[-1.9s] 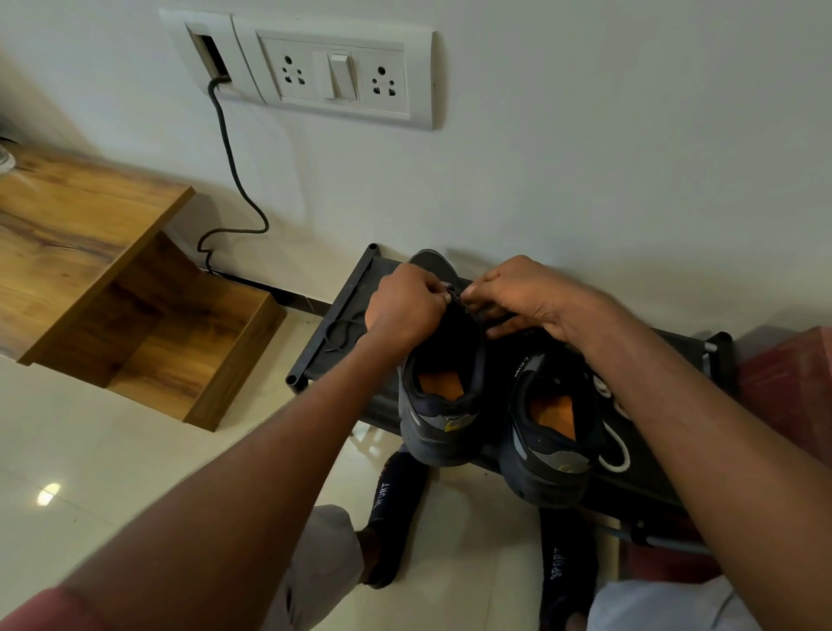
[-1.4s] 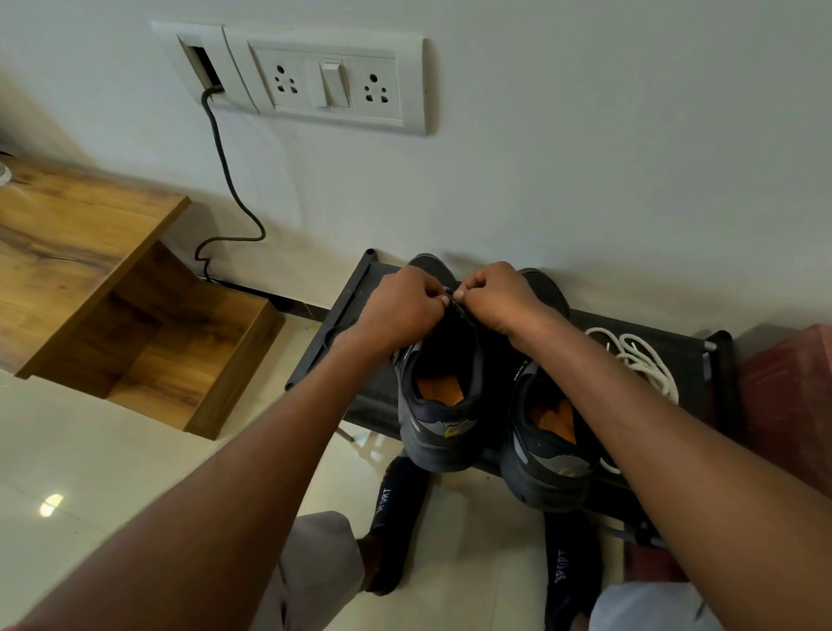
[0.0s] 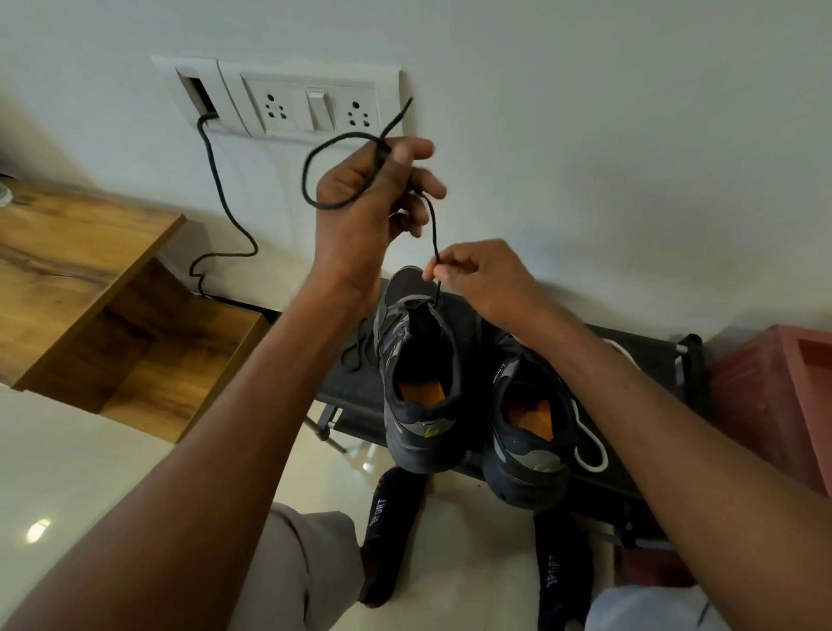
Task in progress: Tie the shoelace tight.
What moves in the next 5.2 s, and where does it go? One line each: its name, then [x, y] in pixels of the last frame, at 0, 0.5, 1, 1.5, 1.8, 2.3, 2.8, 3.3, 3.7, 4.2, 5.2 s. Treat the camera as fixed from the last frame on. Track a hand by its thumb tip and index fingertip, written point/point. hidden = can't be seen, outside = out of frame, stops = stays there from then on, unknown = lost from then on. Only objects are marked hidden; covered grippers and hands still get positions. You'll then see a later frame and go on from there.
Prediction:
black shoelace: [386, 163] [400, 262] [449, 277] [510, 307] [499, 299] [421, 312] [418, 316] [416, 312] [436, 299] [417, 308] [414, 319]
left hand: [400, 163]/[422, 165] [393, 219]/[404, 227] [426, 276]/[418, 289] [512, 382]/[500, 402] [415, 303]/[434, 295] [416, 340]/[413, 321] [407, 332]/[414, 316] [403, 330]/[412, 314] [401, 331]/[410, 312] [398, 331]/[409, 315] [390, 318]/[408, 325]
right hand: [439, 270]/[426, 274] [467, 242]/[450, 240] [461, 266]/[450, 260] [523, 261]/[510, 249] [484, 257]/[473, 254] [434, 316]/[426, 311] [425, 317]/[418, 308] [430, 317]/[415, 314] [456, 308]/[430, 303] [429, 309]/[421, 307] [420, 314]/[422, 321]

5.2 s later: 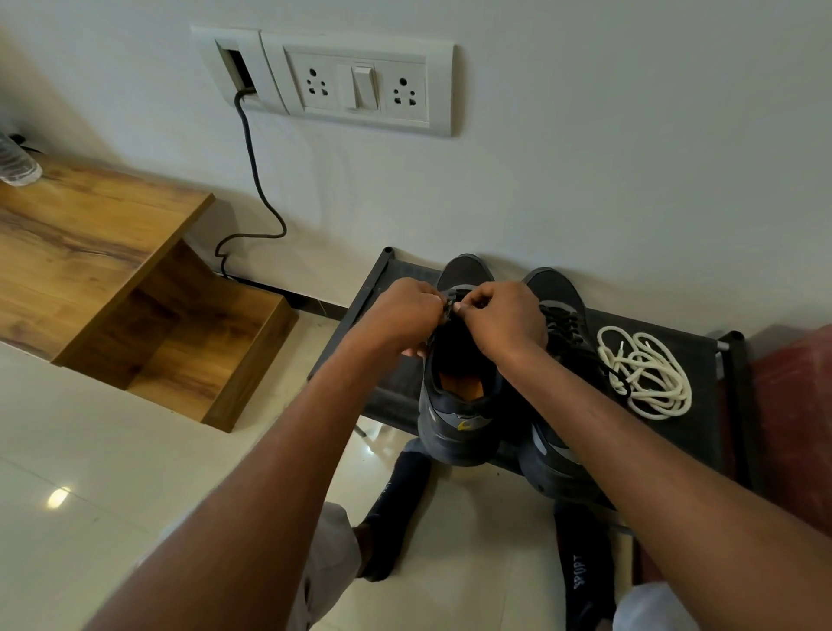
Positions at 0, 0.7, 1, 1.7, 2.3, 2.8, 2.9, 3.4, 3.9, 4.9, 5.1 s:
black shoelace: [451, 307] [452, 303] [457, 299] [461, 254] [445, 250] [431, 278] [407, 306] [390, 350] [439, 294] [523, 263] [495, 257]
left hand: [429, 305]/[446, 313] [433, 304]/[444, 309] [451, 290]/[445, 304] [453, 277]/[465, 269] [443, 246]/[456, 242] [416, 269]/[423, 287] [384, 324]/[391, 334] [338, 348]/[376, 350] [440, 267]/[439, 315] [438, 329]/[429, 348] [399, 289]/[399, 305]
right hand: [456, 302]/[459, 310] [466, 309]/[459, 316] [471, 310]/[456, 310] [454, 221]/[451, 212] [456, 230]/[447, 228] [485, 252]/[455, 236] [452, 270]/[432, 267] [442, 314]/[433, 320] [447, 272]/[436, 273] [564, 210]/[553, 204] [561, 200]/[550, 204]

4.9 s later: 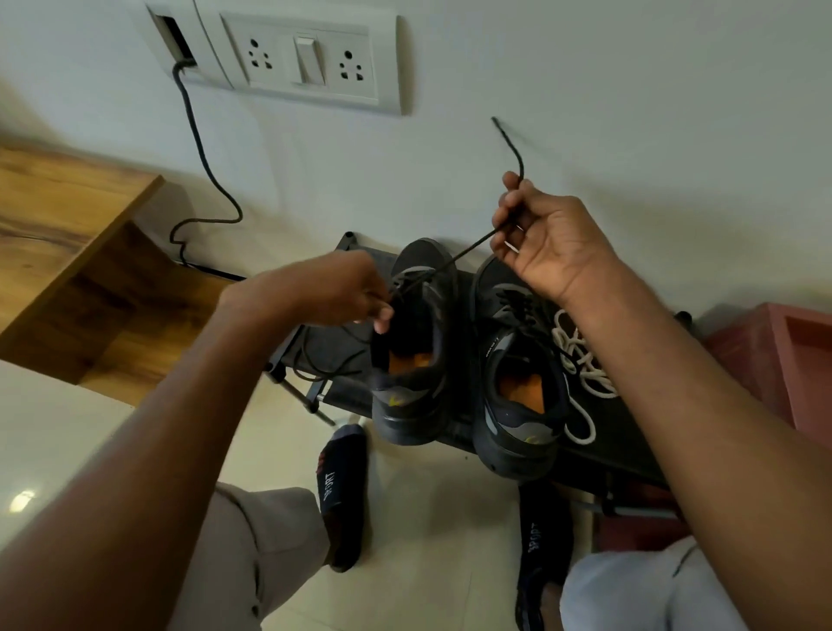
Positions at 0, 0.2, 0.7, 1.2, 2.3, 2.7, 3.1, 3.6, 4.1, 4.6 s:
black shoelace: [474, 245] [446, 238] [418, 230] [399, 274] [440, 287] [441, 289] [446, 291] stops
left hand: [389, 312]/[381, 332] [351, 273]/[351, 288] [417, 202]/[431, 222] [405, 250]/[407, 247] [419, 292]/[426, 299] [432, 296]/[431, 296] [433, 296]/[438, 298] [430, 300]/[438, 303] [423, 302]/[436, 303] [427, 288]/[436, 288]
right hand: [513, 190]/[502, 185] [509, 179]/[499, 184] [415, 239]/[422, 246] [425, 304]/[442, 298] [451, 304]/[454, 295] [454, 301]/[452, 294] [472, 297]/[459, 298] [471, 298]/[460, 297] [453, 288]/[455, 293] [457, 281]/[459, 290]

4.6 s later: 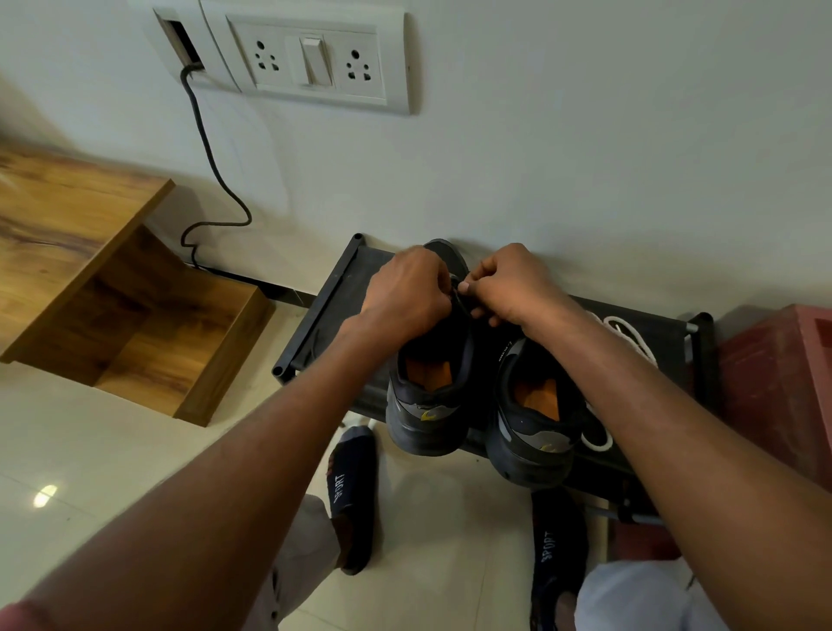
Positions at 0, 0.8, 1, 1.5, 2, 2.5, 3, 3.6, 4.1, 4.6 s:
black shoelace: [458, 289] [475, 185] [463, 174] [430, 207] [460, 257] [462, 228] [439, 243] [428, 299] stops
left hand: [436, 290]/[446, 290] [463, 223]/[466, 218] [464, 188]/[473, 216] [415, 206]/[425, 219] [403, 248]/[380, 278] [419, 227]/[421, 256] [440, 217]/[428, 262] [428, 321]/[414, 310] [417, 312]/[410, 308] [418, 311]/[411, 307]
right hand: [467, 283]/[469, 292] [495, 171]/[480, 178] [489, 187]/[474, 173] [466, 190]/[460, 193] [541, 243]/[529, 229] [509, 227]/[503, 232] [442, 253]/[437, 239] [442, 303]/[433, 292] [436, 296]/[432, 300] [423, 292]/[427, 295]

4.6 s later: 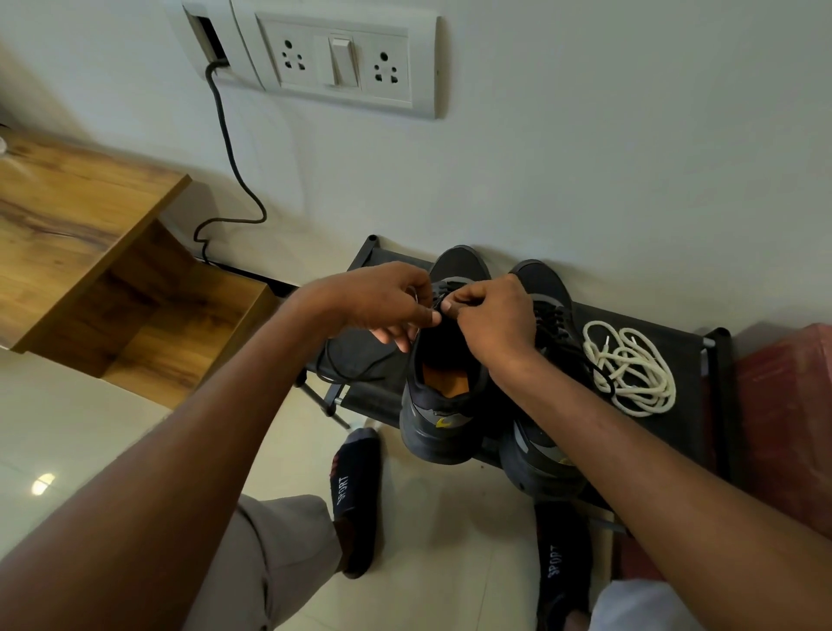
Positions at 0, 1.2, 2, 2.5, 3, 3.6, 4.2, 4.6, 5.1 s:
black shoelace: [439, 303] [446, 302] [406, 253] [418, 243] [406, 207] [360, 331] [429, 251] [422, 204] [474, 215]
left hand: [437, 316]/[428, 313] [413, 297]/[428, 312] [391, 171]/[399, 193] [396, 186]/[403, 201] [412, 187]/[426, 215] [367, 301]/[342, 331] [419, 282]/[423, 271] [394, 167]/[398, 162] [411, 170]/[432, 158]
right hand: [440, 298]/[444, 301] [461, 310]/[452, 308] [452, 321]/[449, 279] [429, 270]/[431, 268] [442, 248]/[425, 248] [419, 308]/[420, 312] [463, 200]/[456, 218] [502, 246]/[490, 236] [495, 246]/[487, 252]

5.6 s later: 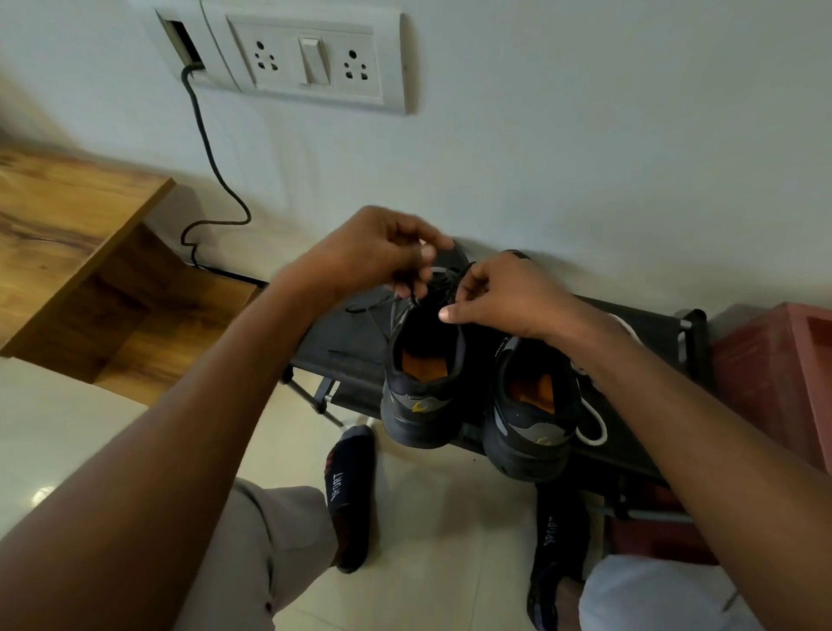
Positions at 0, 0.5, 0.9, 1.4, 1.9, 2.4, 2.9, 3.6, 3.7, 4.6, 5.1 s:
black shoelace: [416, 280] [336, 233] [451, 287] [455, 295] [452, 298] [458, 293] [444, 199] [424, 181] [433, 205] [429, 244] [427, 278]
left hand: [425, 258]/[440, 256] [306, 160]/[312, 155] [439, 288]/[441, 290] [433, 299]/[433, 303] [439, 298]/[444, 303] [448, 295]/[451, 300] [443, 166]/[456, 172] [420, 157]/[436, 180] [411, 185]/[425, 209] [420, 222]/[414, 235] [432, 292]/[409, 295]
right hand: [440, 314]/[461, 309] [453, 315]/[456, 284] [460, 315]/[462, 305] [466, 314]/[465, 301] [460, 310]/[464, 304] [469, 297]/[466, 300] [460, 255]/[450, 242] [458, 243]/[449, 253] [471, 206]/[464, 225] [435, 264]/[438, 241] [440, 276]/[438, 271]

